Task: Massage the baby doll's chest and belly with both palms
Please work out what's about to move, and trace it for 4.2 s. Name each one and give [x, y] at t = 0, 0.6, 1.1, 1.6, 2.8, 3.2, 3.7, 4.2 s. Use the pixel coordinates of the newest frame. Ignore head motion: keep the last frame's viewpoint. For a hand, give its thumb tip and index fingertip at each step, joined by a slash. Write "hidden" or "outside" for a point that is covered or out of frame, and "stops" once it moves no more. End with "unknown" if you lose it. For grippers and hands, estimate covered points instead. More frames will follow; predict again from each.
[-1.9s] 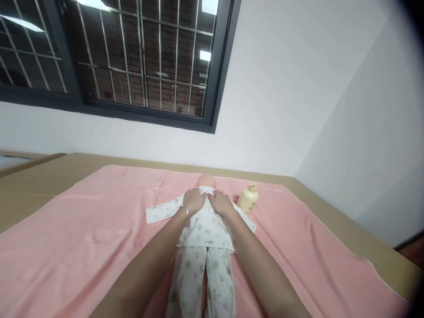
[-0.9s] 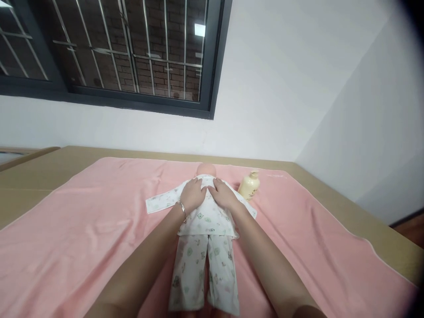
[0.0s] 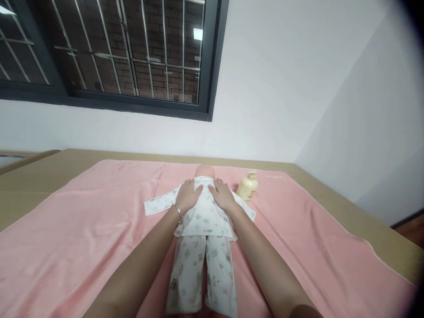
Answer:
left hand: [202, 185]/[196, 181] [203, 186]/[205, 182] [202, 185]/[197, 180] [203, 186]/[197, 181] [203, 191]/[202, 183] [203, 186]/[202, 180] [202, 198]/[205, 192] [202, 186]/[199, 181]
right hand: [209, 185]/[213, 179] [206, 188]/[204, 180] [208, 186]/[210, 179] [208, 186]/[210, 179] [211, 187]/[212, 183] [210, 184]/[208, 180] [205, 197]/[206, 190] [207, 186]/[211, 184]

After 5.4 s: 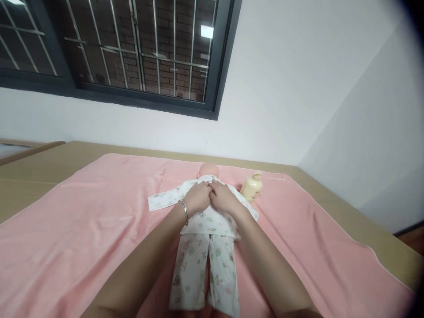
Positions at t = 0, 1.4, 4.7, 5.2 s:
left hand: [208, 196]/[216, 191] [209, 192]/[197, 183] [213, 192]/[202, 186] [213, 192]/[203, 187]
right hand: [210, 191]/[205, 183] [216, 184]/[219, 184] unknown

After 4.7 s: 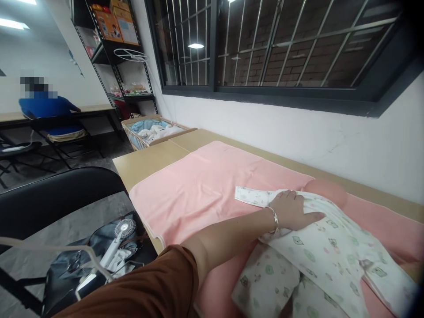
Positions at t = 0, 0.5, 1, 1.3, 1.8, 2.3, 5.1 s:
left hand: [329, 216]/[306, 199] [327, 215]/[306, 200] [359, 209]/[340, 183] outside/[422, 204] [419, 192]/outside [397, 200]/[421, 227] outside

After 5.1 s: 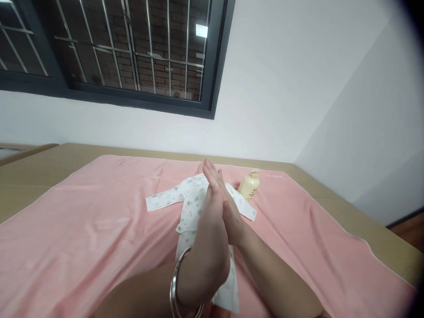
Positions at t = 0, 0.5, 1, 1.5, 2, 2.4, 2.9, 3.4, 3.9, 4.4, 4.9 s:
baby doll in white patterned pajamas: [197, 216] [197, 216] [197, 216] [197, 216] [205, 215] stops
left hand: [218, 182]/[218, 162] [218, 171]/[221, 158] [229, 169]/[217, 153] [185, 161]/[190, 161] [195, 171]/[202, 175] [193, 170]/[201, 175] stops
right hand: [221, 202]/[205, 163] [228, 190]/[218, 162] [223, 197]/[215, 165] [202, 184]/[198, 171] [210, 183]/[213, 178] [201, 188]/[199, 179] [200, 191]/[204, 180] [200, 191]/[208, 180] [204, 181]/[215, 178] [203, 190]/[212, 181] [205, 184]/[213, 178]

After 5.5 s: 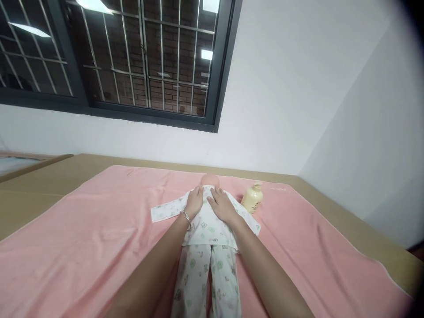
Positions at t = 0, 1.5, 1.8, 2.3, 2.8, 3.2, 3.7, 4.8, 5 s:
left hand: [202, 187]/[207, 191] [208, 193]/[211, 191] [203, 191]/[204, 188] [205, 193]/[209, 195] [203, 191]/[206, 188] [202, 191]/[205, 190] [203, 191]/[208, 190] [208, 202]/[213, 195] [208, 193]/[206, 188]
right hand: [208, 197]/[211, 189] [211, 196]/[210, 190] [221, 193]/[219, 189] [212, 199]/[209, 192] [216, 194]/[216, 188] [216, 194]/[215, 188] [225, 195]/[224, 190] [210, 203]/[210, 193] [215, 194]/[216, 189]

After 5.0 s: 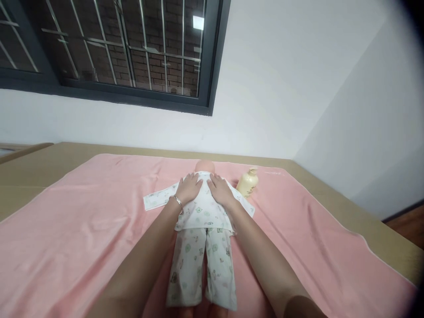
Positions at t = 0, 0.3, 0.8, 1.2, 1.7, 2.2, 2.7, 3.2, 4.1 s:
left hand: [201, 180]/[199, 175] [203, 183]/[195, 175] [202, 182]/[199, 177] [203, 193]/[203, 181] [204, 181]/[201, 175] [204, 181]/[201, 175] [204, 180]/[202, 175] [203, 180]/[202, 175] [201, 191]/[203, 187]
right hand: [209, 180]/[210, 175] [212, 180]/[214, 176] [207, 183]/[208, 176] [208, 188]/[208, 184] [208, 182]/[210, 175] unknown

